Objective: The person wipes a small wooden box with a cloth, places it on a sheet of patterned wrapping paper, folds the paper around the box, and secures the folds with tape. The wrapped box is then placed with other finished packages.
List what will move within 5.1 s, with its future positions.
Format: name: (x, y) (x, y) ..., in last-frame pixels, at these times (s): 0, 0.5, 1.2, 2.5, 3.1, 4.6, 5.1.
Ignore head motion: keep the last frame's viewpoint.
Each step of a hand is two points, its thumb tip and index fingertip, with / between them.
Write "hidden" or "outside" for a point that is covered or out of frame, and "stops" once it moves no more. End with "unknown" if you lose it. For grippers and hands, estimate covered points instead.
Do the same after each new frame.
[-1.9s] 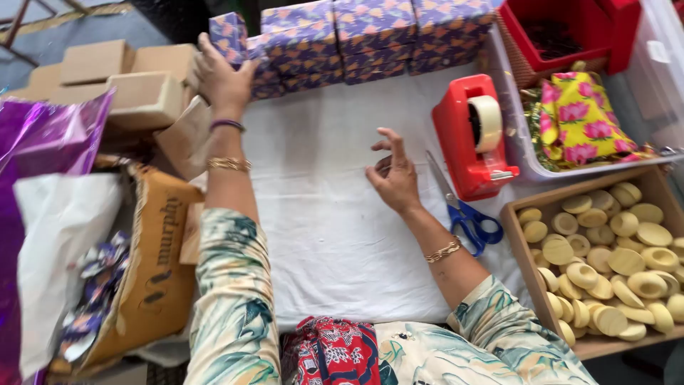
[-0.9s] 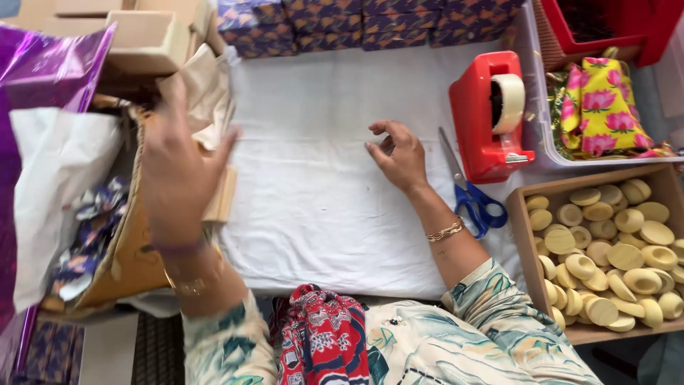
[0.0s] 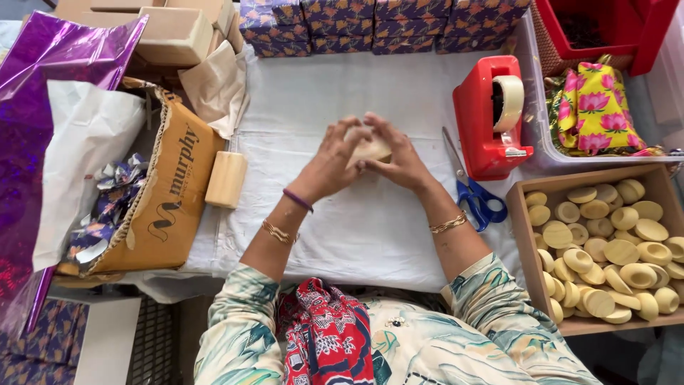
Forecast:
small wooden box with swivel lid: (370, 150) (367, 131) (380, 132) (380, 132) (376, 130) (383, 111) (349, 139)
cream wiping cloth: (217, 88) (252, 90) (388, 101) (376, 94) (361, 84) (390, 82) (350, 114)
left hand: (365, 156)/(364, 134) (263, 100)/(257, 99) (376, 127)/(378, 99) (372, 129)/(370, 97) (360, 119)/(357, 87) (397, 140)/(390, 101) (320, 91)/(338, 115)
right hand: (357, 164)/(366, 116) (367, 157)/(380, 123) (379, 139)/(387, 119) (375, 143)/(386, 116) (373, 150)/(384, 124) (411, 128)/(385, 117) (361, 145)/(345, 154)

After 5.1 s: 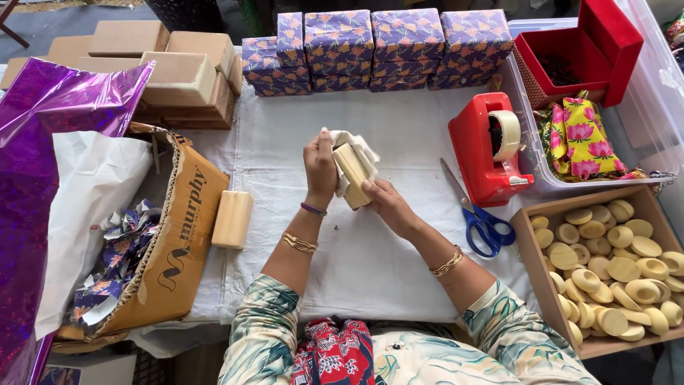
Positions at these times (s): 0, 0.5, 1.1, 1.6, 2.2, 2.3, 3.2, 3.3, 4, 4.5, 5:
small wooden box with swivel lid: (354, 174) (365, 155) (378, 162) (374, 157) (380, 169) (380, 166) (372, 175) (354, 167) (370, 172) (375, 160) (381, 145)
cream wiping cloth: (355, 152) (385, 150) (358, 125) (352, 122) (374, 157) (367, 147) (369, 141) (402, 158) (358, 140) (390, 150) (358, 136)
left hand: (323, 130)/(340, 151) (404, 177)/(393, 148) (367, 154)/(360, 125) (357, 146)/(349, 137) (377, 157)/(373, 142) (368, 152)/(364, 130) (371, 148)/(362, 146) (393, 164)/(392, 148) (353, 152)/(350, 142) (393, 151)/(376, 122) (360, 138)/(364, 121)
right hand: (367, 180)/(350, 188) (390, 169)/(393, 159) (377, 184)/(386, 159) (379, 174)/(394, 158) (378, 181)/(383, 163) (377, 178)/(382, 164) (370, 190)/(374, 160) (380, 178)/(381, 162) (374, 194)/(383, 163) (396, 161)/(381, 148) (391, 159)/(381, 138)

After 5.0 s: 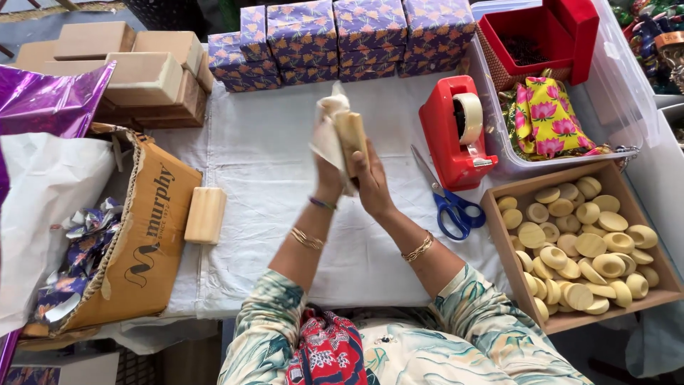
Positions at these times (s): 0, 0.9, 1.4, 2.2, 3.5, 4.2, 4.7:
small wooden box with swivel lid: (352, 139) (297, 132) (290, 140) (307, 117) (292, 175) (354, 127) (382, 128)
cream wiping cloth: (329, 130) (279, 127) (267, 134) (304, 138) (280, 128) (364, 143) (373, 154)
left hand: (331, 132)/(336, 115) (263, 127)/(286, 113) (262, 130)/(281, 120) (322, 137)/(318, 126) (300, 137)/(316, 125) (367, 156)/(356, 132) (381, 161)/(382, 155)
right hand: (359, 152)/(350, 132) (305, 144)/(309, 122) (297, 153)/(300, 129) (326, 129)/(328, 104) (279, 208)/(280, 152) (391, 116)/(358, 123) (386, 124)/(371, 114)

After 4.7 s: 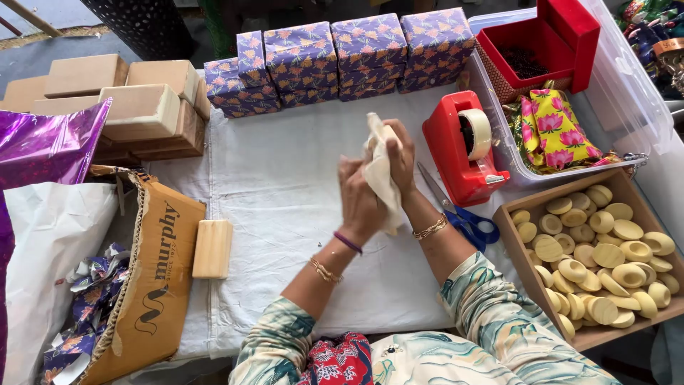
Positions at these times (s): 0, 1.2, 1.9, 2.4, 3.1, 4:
small wooden box with swivel lid: (389, 144) (379, 152) (358, 164) (357, 173) (355, 169) (349, 174)
cream wiping cloth: (381, 171) (241, 133) (201, 172) stops
left hand: (388, 177)/(389, 170) (241, 142)/(234, 127) (307, 196)/(314, 164) (356, 205)/(351, 157) (354, 190)/(345, 155) (354, 194)/(347, 155)
right hand: (393, 141)/(376, 131) (396, 141)/(379, 128) (374, 182)/(366, 149) (525, 198)/(539, 175) (541, 228)/(545, 216) (374, 168)/(363, 159)

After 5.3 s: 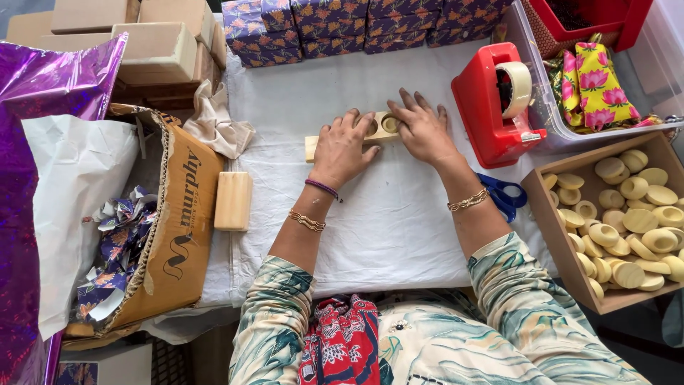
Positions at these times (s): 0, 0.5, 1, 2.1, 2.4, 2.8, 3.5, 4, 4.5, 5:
small wooden box with swivel lid: (374, 127) (374, 127) (370, 128) (369, 130) (373, 133) (381, 137) (372, 139) (373, 140) (372, 137) (398, 111)
small round wooden cup: hidden hidden (482, 139) (367, 128) (367, 135) hidden hidden hidden hidden hidden
purple floral wrapping sheet with white back: (71, 195) (71, 195) (71, 195) (71, 195) (71, 195) (71, 195) (71, 195) (8, 165) (226, 143) (336, 131)
left hand: (376, 150)/(370, 112) (385, 156)/(370, 113) (357, 150)/(336, 96) (313, 111)/(293, 92) (372, 151)/(325, 75) (381, 163)/(377, 121) (120, 173)/(35, 156) outside unknown
right hand: (397, 123)/(389, 105) (559, 199)/(572, 179) (492, 129)/(480, 120) (377, 148)/(380, 103) (390, 160)/(392, 89) (394, 154)/(386, 99) (373, 161)/(379, 126) (373, 162)/(379, 126) (379, 165)/(377, 123) (394, 130)/(406, 99)

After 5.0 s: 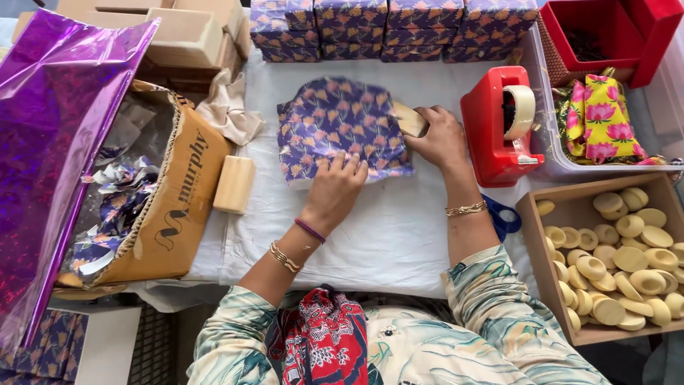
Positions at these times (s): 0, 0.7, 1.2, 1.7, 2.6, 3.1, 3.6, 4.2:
small wooden box with swivel lid: (406, 119) (438, 79) (345, 144) (352, 146) (353, 146) stops
purple floral wrapping sheet with white back: (342, 130) (323, 142) (346, 159) (354, 156) stops
left hand: (356, 176)/(362, 158) (289, 143)/(260, 121) (345, 200)/(319, 175) (308, 157)/(307, 134) (283, 127)/(283, 126) (245, 122)/(245, 110) (129, 183)/(125, 181) (340, 164)/(352, 133)
right hand: (399, 136)/(415, 108) (423, 101)/(441, 88) (356, 168)/(358, 128) (369, 171)/(363, 133) (365, 167)/(364, 134) (367, 167)/(366, 135) (366, 166)/(366, 132) (366, 209)/(375, 182)

